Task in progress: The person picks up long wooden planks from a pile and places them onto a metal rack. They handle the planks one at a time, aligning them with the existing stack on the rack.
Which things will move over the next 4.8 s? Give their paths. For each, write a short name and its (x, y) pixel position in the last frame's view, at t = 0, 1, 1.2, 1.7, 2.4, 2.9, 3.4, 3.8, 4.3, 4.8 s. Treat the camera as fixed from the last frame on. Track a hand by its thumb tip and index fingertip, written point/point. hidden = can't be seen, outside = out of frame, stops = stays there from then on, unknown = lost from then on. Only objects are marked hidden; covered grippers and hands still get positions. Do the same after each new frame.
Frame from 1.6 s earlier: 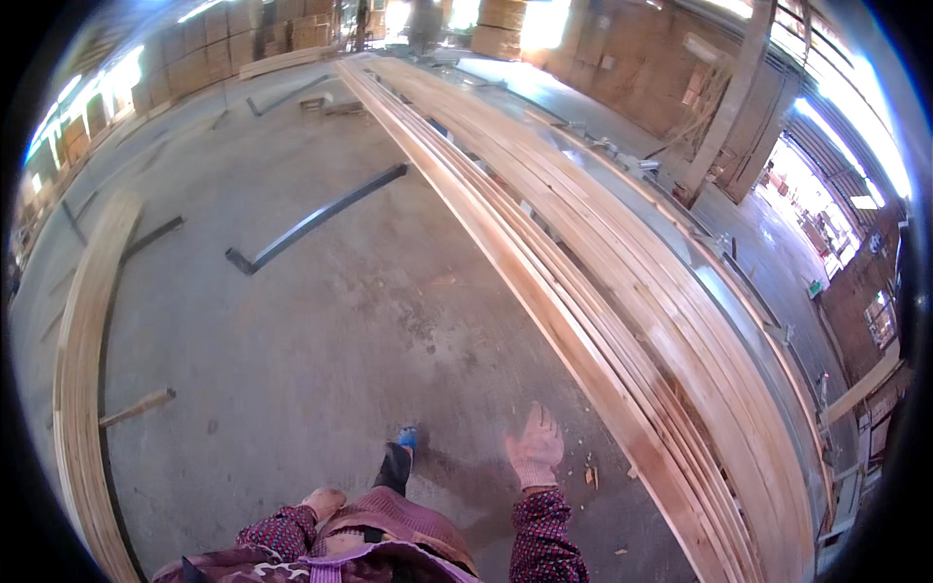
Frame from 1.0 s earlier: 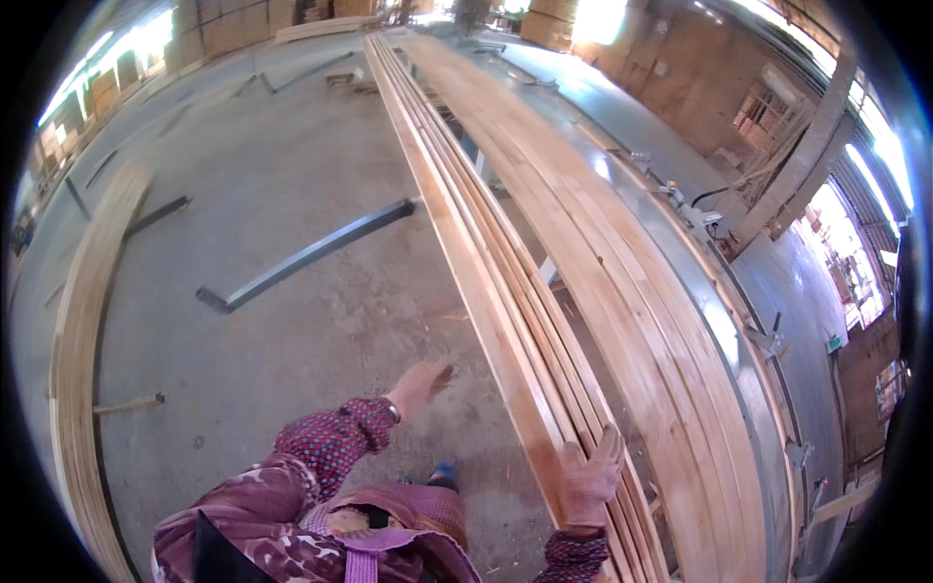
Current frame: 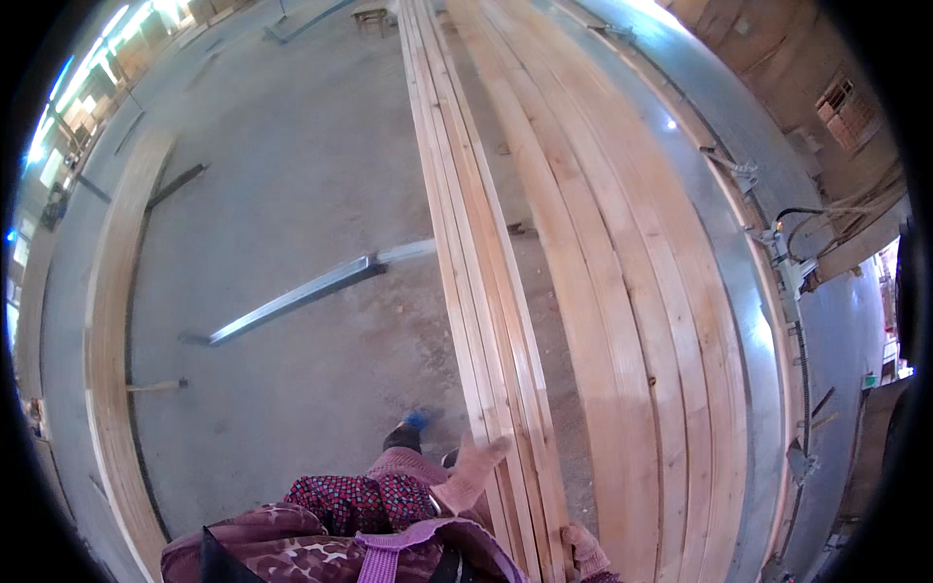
bundle of long wooden planks: (488, 321) (492, 327) (488, 310) (489, 349) (499, 354) (492, 311) (490, 284) (493, 296) (516, 328) (509, 310)
left hand: (503, 438)/(495, 426) (480, 344)/(462, 289) (474, 357)/(508, 336) (528, 338)/(523, 297) (562, 388)/(589, 350) (568, 413)/(543, 390) (574, 417)/(546, 388) (570, 412)/(548, 388) (572, 418)/(561, 391) (579, 417)/(592, 370)
right hand: (554, 529)/(542, 520) (562, 525)/(555, 505) (561, 524)/(553, 503) (557, 519)/(557, 501) (566, 526)/(573, 500) (610, 473)/(644, 457) (563, 507)/(578, 480) (647, 444)/(672, 435) (600, 485)/(613, 471) (633, 474)/(636, 457)

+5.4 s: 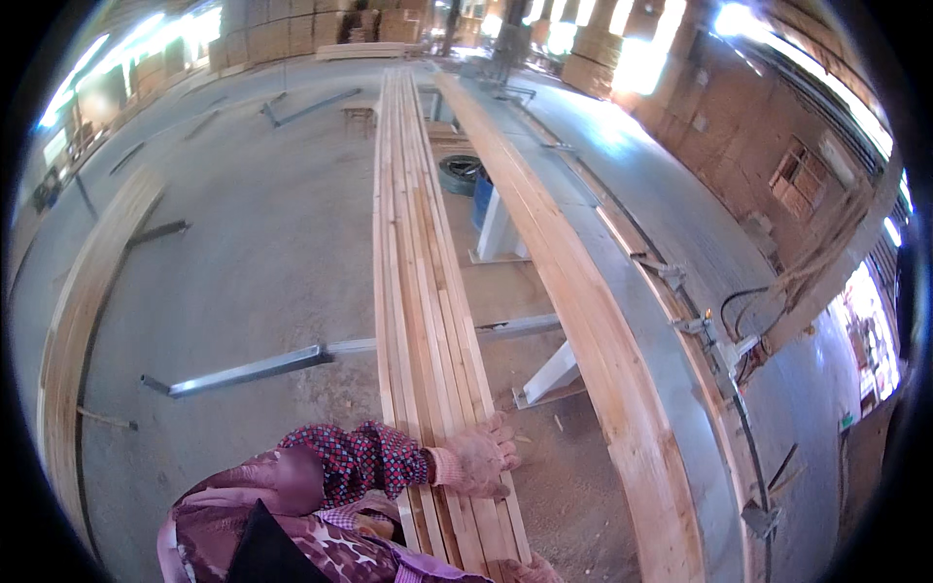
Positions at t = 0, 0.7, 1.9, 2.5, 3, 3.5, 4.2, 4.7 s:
bundle of long wooden planks: (434, 364) (424, 361) (438, 363) (449, 357) outside outside outside outside
left hand: (503, 491)/(510, 459) (400, 407)/(417, 411) (518, 520)/(526, 487) (517, 539)/(529, 512) (498, 534)/(507, 510) (494, 526)/(513, 501) (471, 544)/(508, 509) (473, 554)/(513, 520)
right hand: (516, 558)/(519, 553) (515, 534)/(514, 531) (524, 515)/(515, 515) (539, 520)/(525, 523) (523, 537)/(522, 546) (510, 532)/(508, 545) (512, 522)/(477, 523) (505, 527)/(479, 534)

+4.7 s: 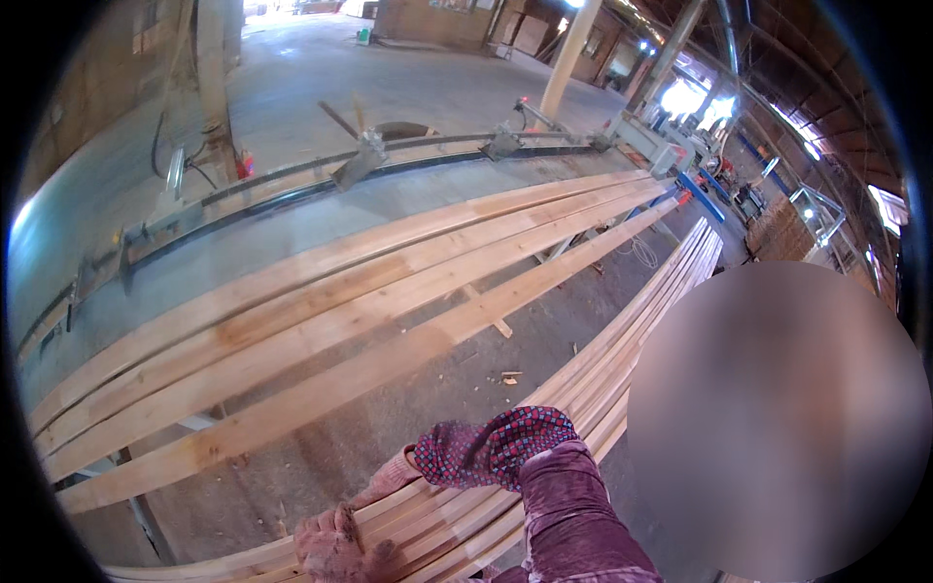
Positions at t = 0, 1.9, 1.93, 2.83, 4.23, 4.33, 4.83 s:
bundle of long wooden planks: (459, 517) (543, 434) stops
narrower bundle of long wooden planks: hidden (186, 491) (185, 489) (164, 503) (188, 473) (196, 471) (422, 390)
left hand: (390, 546)/(340, 508) (267, 470)/(247, 454) (267, 467)/(249, 451) (275, 491)/(251, 468) (270, 472)/(244, 440) (269, 467)/(244, 439) (260, 485)/(228, 435)
right hand: (352, 508)/(372, 516) (302, 381)/(297, 357) (292, 362)/(288, 338) (260, 303)/(254, 273) (347, 448)/(315, 400) (342, 448)/(317, 405) (337, 456)/(301, 410)

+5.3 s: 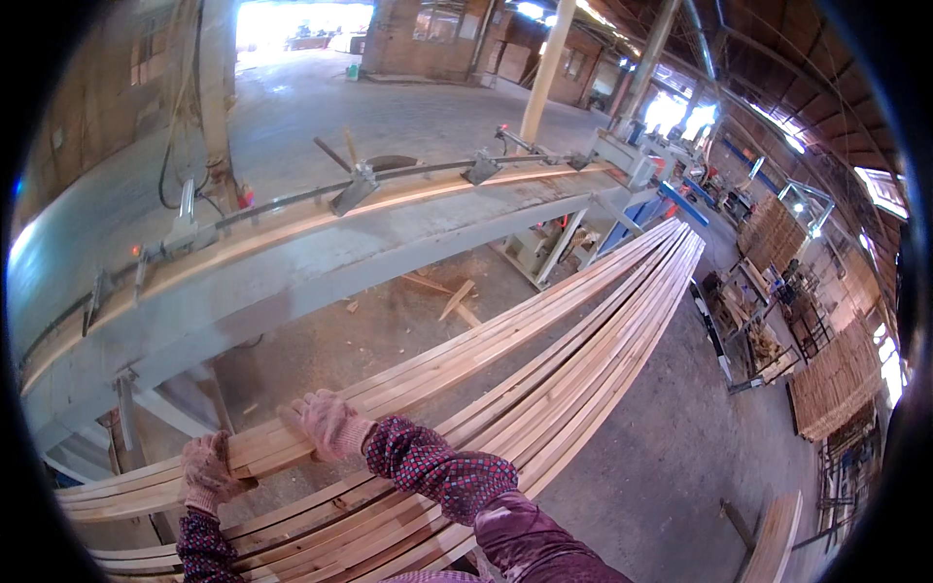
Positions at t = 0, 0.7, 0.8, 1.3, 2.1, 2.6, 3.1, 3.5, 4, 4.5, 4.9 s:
narrower bundle of long wooden planks: (394, 389) (419, 376) (418, 377) (419, 377) (419, 377) (418, 377) (312, 426) (387, 384) (389, 381) (398, 380) (398, 375)
long wooden plank: (306, 223) (306, 223) (306, 223) (306, 223) (306, 223) (306, 223) (282, 404) (332, 381) hidden hidden hidden
right hand: (319, 449)/(289, 410) (314, 450)/(284, 409) (314, 451)/(284, 409) (313, 451)/(284, 409) (312, 451)/(284, 409) (310, 447)/(290, 415) (265, 389)/(284, 377) (266, 403)/(294, 398) (270, 421)/(294, 411) (281, 416)/(312, 406) (284, 411)/(312, 404)

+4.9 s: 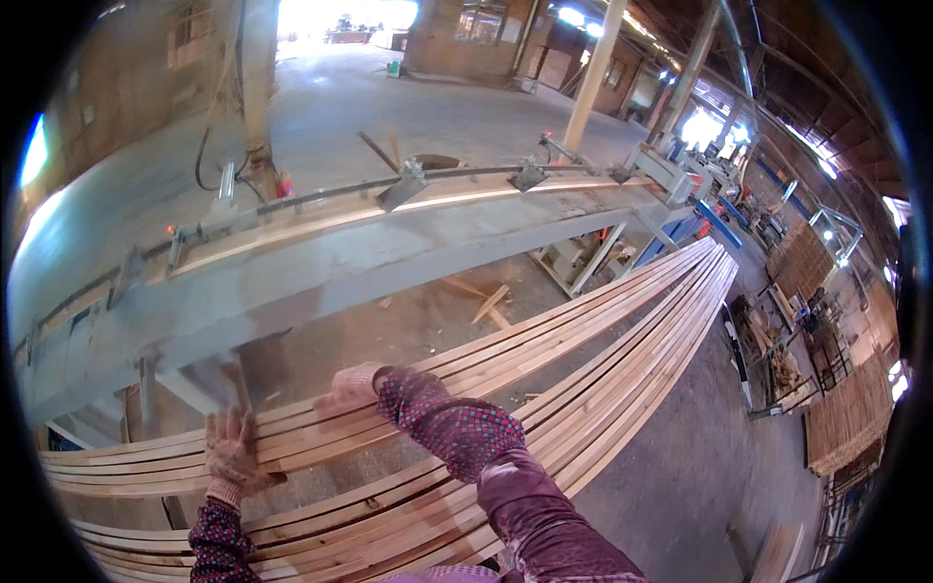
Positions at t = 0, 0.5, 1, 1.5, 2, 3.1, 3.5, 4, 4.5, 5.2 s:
narrower bundle of long wooden planks: (437, 376) (359, 422) (346, 425) (205, 448) (184, 447) (196, 456) (201, 453) (195, 457) (192, 455) (199, 443)
left hand: (276, 475)/(244, 409) (281, 480)/(249, 412) (285, 479)/(253, 413) (294, 465)/(265, 403) (294, 459)/(266, 397) (292, 463)/(265, 405) stops
right hand: (319, 404)/(347, 398) (320, 403)/(350, 400) (336, 400)/(357, 394) (349, 385)/(371, 378) (382, 378)/(362, 378) (369, 437)/(337, 379) (367, 441)/(337, 383) (363, 442)/(333, 383) (365, 440)/(339, 381) (312, 362)/(325, 345)

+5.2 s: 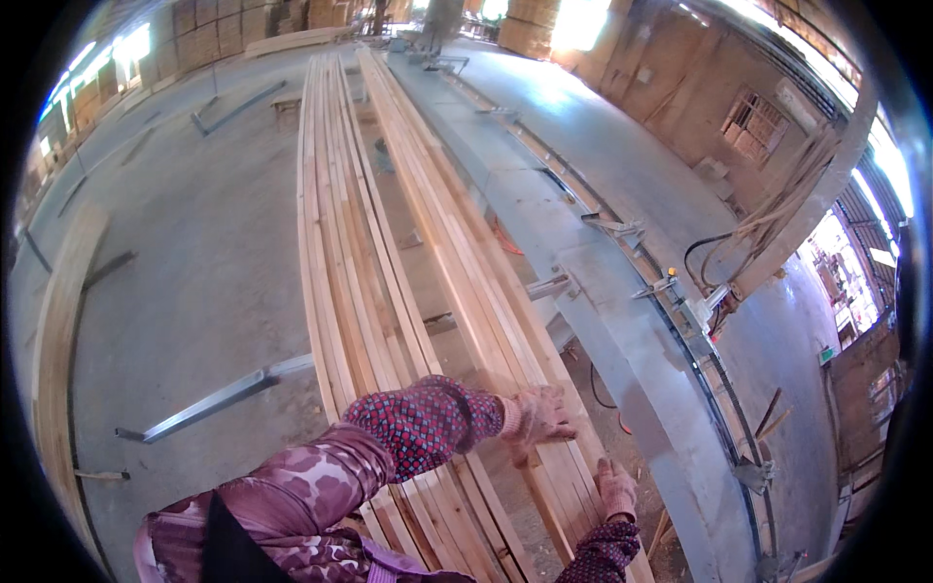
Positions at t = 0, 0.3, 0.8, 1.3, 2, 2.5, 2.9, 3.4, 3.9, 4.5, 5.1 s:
narrower bundle of long wooden planks: (507, 353) (507, 353) (586, 528) (595, 564) (602, 566) (603, 562) (603, 565) (600, 565) (602, 567) (551, 469) (542, 451)
left hand: (519, 460)/(569, 430) (520, 463)/(573, 430) (508, 454)/(558, 422) (493, 442)/(554, 402) (490, 441)/(553, 405) (488, 439)/(551, 405) (490, 442)/(555, 409) (492, 436)/(559, 410) (493, 438)/(560, 412) (511, 459)/(566, 427) (515, 456)/(568, 429)
right hand: (605, 458)/(617, 462) (597, 460)/(602, 472) (579, 472)/(581, 479) (573, 454)/(579, 470) (585, 471)/(585, 487) (586, 472)/(587, 486) (585, 475)/(587, 487) (587, 476)/(587, 491) (586, 477)/(588, 491) (590, 485)/(591, 493) (594, 485)/(595, 494)

